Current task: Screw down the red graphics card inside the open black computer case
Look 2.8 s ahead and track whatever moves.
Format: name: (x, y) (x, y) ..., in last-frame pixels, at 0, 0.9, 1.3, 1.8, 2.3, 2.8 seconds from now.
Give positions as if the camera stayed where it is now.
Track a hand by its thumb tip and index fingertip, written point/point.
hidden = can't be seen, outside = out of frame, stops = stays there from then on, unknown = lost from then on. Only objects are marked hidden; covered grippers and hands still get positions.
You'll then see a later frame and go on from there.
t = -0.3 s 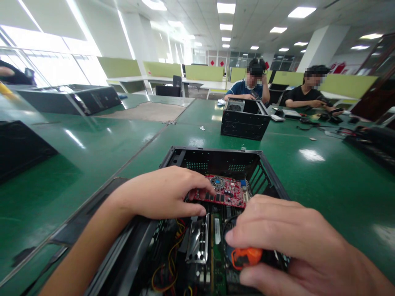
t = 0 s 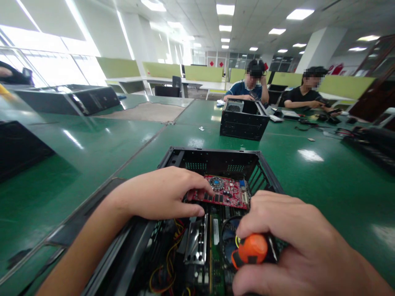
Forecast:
orange and black screwdriver: (249, 252) (243, 224) (251, 233) (242, 245) (237, 249) (239, 240)
right hand: (225, 285)/(247, 254) (234, 222)/(240, 223) (249, 243)/(245, 222) (240, 248)/(228, 241) (244, 249)/(232, 255) (244, 229)/(231, 237)

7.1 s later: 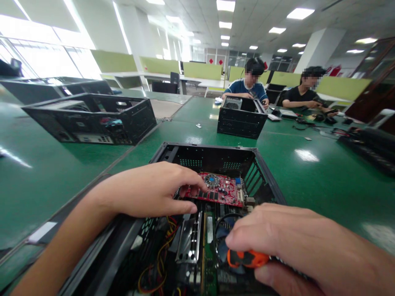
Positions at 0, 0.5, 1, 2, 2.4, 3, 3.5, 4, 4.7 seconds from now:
orange and black screwdriver: hidden (239, 244) (237, 198) (232, 193) (236, 209) (233, 195) (248, 202) (234, 242) (236, 263)

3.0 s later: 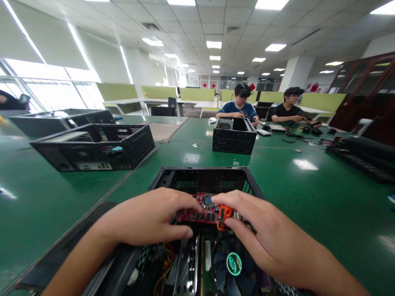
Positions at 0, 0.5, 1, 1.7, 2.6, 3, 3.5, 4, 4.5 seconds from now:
orange and black screwdriver: (225, 217) (235, 224) (225, 262) (227, 281) (273, 266) (273, 268) (265, 261) (263, 205) (262, 215)
right hand: (229, 218)/(204, 212) (236, 223)/(210, 207) (218, 260)/(196, 258) outside/(203, 284) (275, 268)/(255, 273) (276, 273)/(257, 279) (260, 267)/(244, 268) (269, 201)/(249, 196) (270, 209)/(248, 209)

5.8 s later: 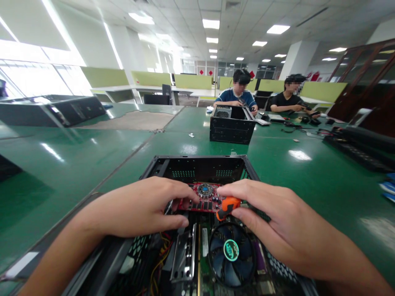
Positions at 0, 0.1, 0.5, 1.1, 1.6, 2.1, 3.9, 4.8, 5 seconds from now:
orange and black screwdriver: (227, 208) (228, 207) (229, 207) (224, 200) (220, 244) (225, 257) (281, 215) (267, 198) (263, 198)
right hand: (236, 206)/(213, 201) (236, 205)/(212, 201) (238, 204)/(212, 200) (231, 199)/(204, 182) (223, 242)/(193, 239) (206, 280)/(203, 269) (283, 211)/(264, 203) (271, 194)/(254, 195) (267, 192)/(248, 195)

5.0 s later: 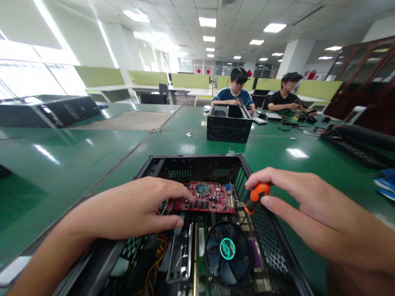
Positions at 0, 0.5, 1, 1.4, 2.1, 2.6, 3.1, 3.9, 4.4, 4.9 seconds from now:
orange and black screwdriver: (256, 197) (251, 203) (219, 201) (222, 201) (221, 210) (212, 244) (212, 248) (211, 254) (212, 269) (257, 257)
right hand: (260, 191)/(242, 195) (245, 203)/(239, 209) (226, 198)/(204, 196) (228, 198)/(205, 196) (218, 207)/(200, 195) (201, 249)/(191, 237) (199, 253)/(192, 242) (217, 247)/(180, 246) (215, 278)/(183, 274) (273, 272)/(241, 258)

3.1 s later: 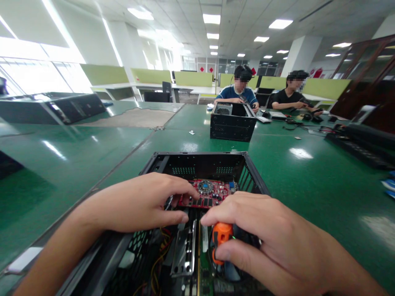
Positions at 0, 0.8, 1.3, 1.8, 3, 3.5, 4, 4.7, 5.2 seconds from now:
orange and black screwdriver: (221, 242) (220, 247) (221, 261) (267, 251) (261, 248) (274, 257) (264, 276) (235, 257) (228, 261)
right hand: (209, 245)/(200, 235) (226, 241)/(188, 239) (224, 270)/(192, 265) (283, 267)/(250, 252) (265, 240)/(245, 253) (265, 257)/(267, 261) (271, 291)/outside (227, 263)/(223, 260) (239, 237)/(222, 273)

